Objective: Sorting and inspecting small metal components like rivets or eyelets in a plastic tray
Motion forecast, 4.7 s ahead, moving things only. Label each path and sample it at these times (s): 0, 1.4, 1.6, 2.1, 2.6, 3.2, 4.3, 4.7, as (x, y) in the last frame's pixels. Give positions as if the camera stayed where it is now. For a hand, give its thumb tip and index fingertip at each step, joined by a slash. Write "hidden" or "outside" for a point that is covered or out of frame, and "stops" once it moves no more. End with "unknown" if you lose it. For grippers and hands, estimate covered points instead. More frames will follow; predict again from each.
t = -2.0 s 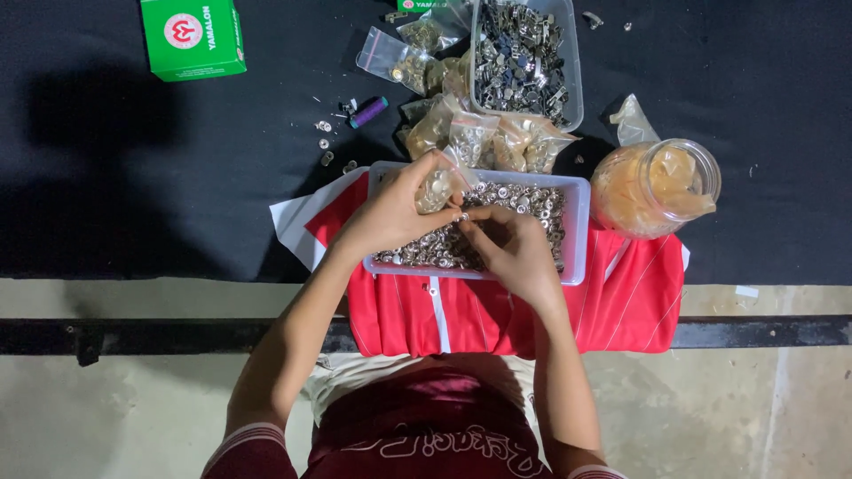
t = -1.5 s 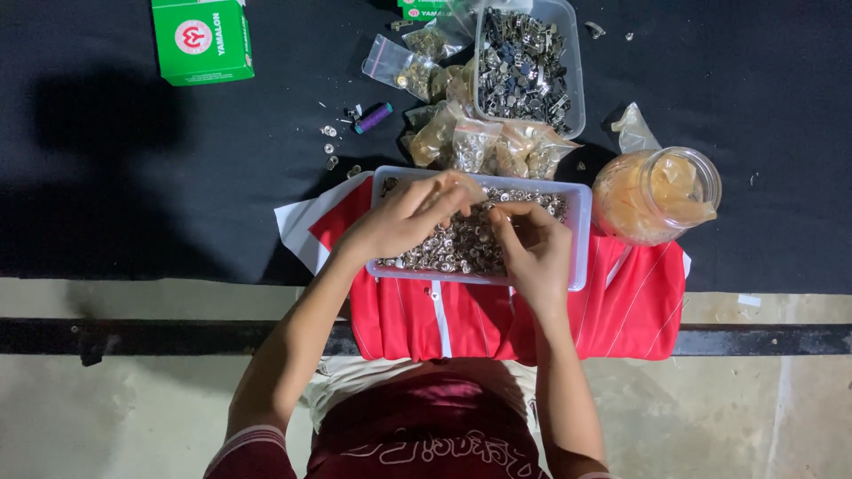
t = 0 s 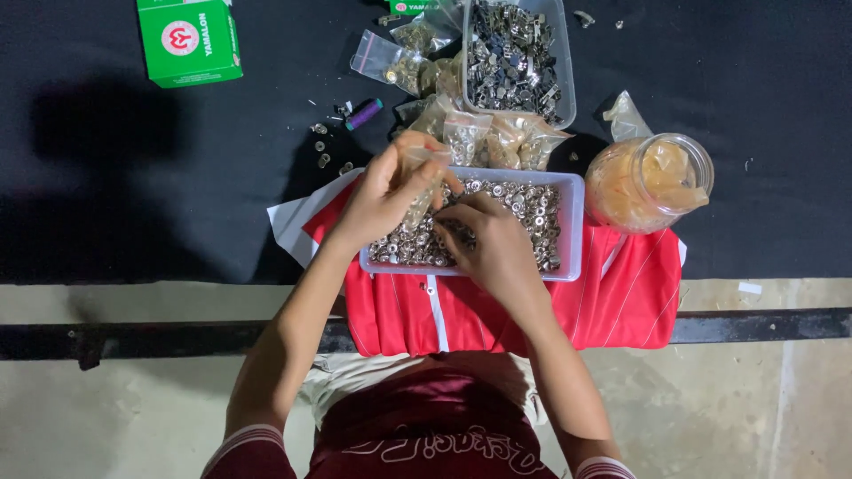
small clear zip bag of metal parts: (421, 181) (413, 171) (411, 165) (410, 164) (427, 179) (426, 183) (429, 181) (440, 197)
left hand: (439, 166)/(447, 151) (424, 156)/(429, 138) (422, 151)/(426, 132) (422, 151)/(427, 134) (463, 204)/(461, 143) (462, 203)/(463, 167) (462, 195)/(467, 167) (463, 204)/(485, 172)
right hand: (438, 234)/(434, 217) (425, 253)/(414, 238) (410, 258)/(401, 238) (424, 233)/(412, 222) (465, 208)/(458, 193) (465, 207)/(474, 198) (476, 197)/(476, 193) (478, 195)/(477, 192)

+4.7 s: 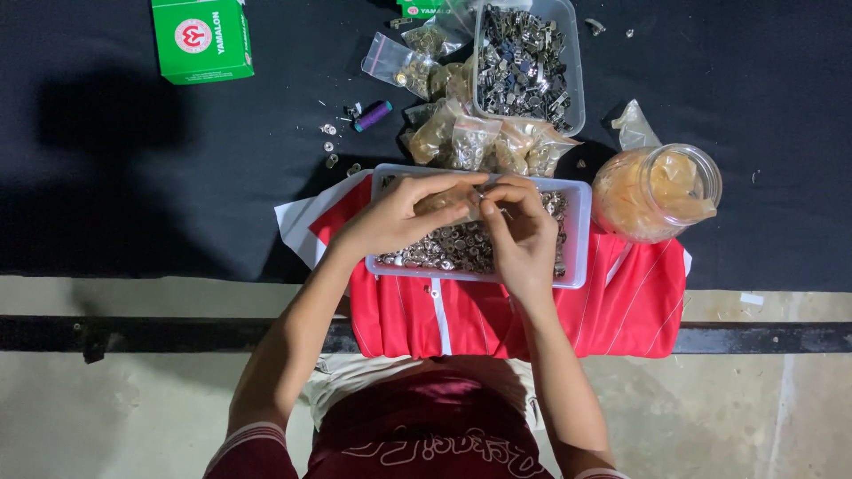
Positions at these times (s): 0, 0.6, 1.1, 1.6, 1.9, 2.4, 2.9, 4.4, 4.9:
small clear zip bag of metal parts: (447, 202) (433, 178) (434, 166) (427, 164) (423, 158) (426, 164) stops
left hand: (470, 210)/(493, 178) (428, 153)/(453, 147) (445, 176)/(454, 145) (426, 155)/(432, 120) (440, 172)/(431, 140) (443, 166)/(444, 150) (442, 169)/(435, 137) (429, 159)/(430, 134) (427, 156)/(437, 131)
right hand: (485, 201)/(484, 198) (461, 216)/(464, 194) (462, 213)/(460, 203) (451, 222)/(442, 203) (441, 231)/(441, 222) (444, 226)/(444, 212) (444, 225)/(445, 207) (425, 251)/(423, 232) (428, 251)/(421, 239)

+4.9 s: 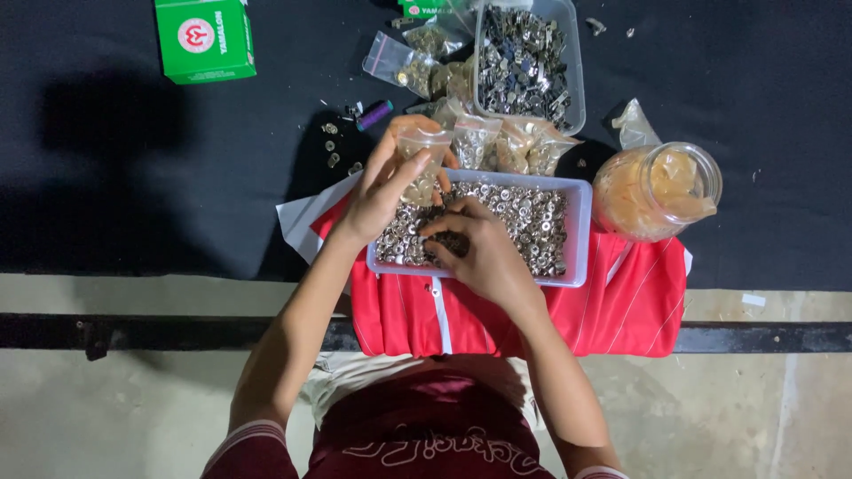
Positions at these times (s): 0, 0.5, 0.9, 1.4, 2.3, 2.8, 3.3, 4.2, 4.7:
small clear zip bag of metal parts: (421, 162) (430, 172) (440, 189) (439, 196) (428, 183) (441, 194) (459, 201) (444, 200) (451, 205)
left hand: (428, 152)/(438, 128) (441, 163)/(459, 148) (471, 202)/(476, 177) (476, 213)/(480, 186) (452, 171)/(461, 178) (466, 193)/(483, 188) (471, 228)/(483, 190) (455, 208)/(469, 206) (474, 240)/(485, 182)
right hand: (429, 248)/(422, 236) (452, 226)/(457, 212) (458, 217)/(472, 195) (478, 219)/(489, 207) (476, 225)/(472, 208) (487, 223)/(492, 208) (490, 202)/(494, 191) (475, 210)/(475, 206) (509, 207)/(513, 203)

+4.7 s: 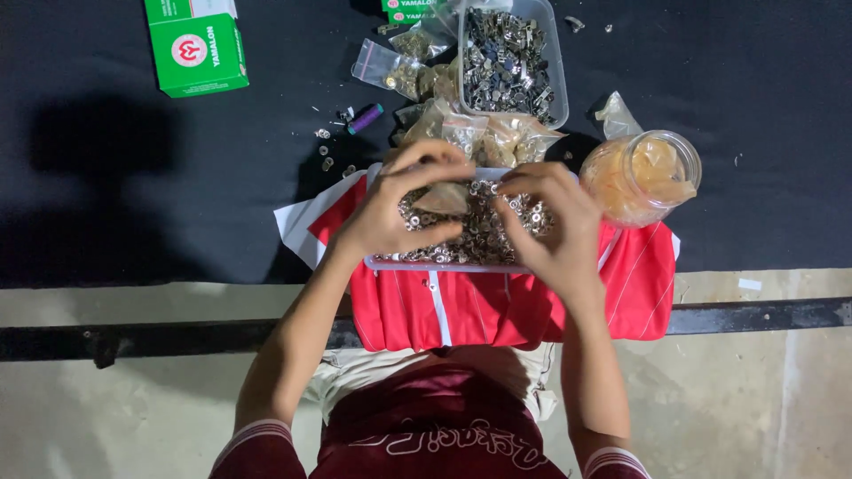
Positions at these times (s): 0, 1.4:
left hand: (465, 232)/(473, 176) (445, 217)/(455, 196)
right hand: (496, 198)/(499, 194) (477, 202)/(473, 196)

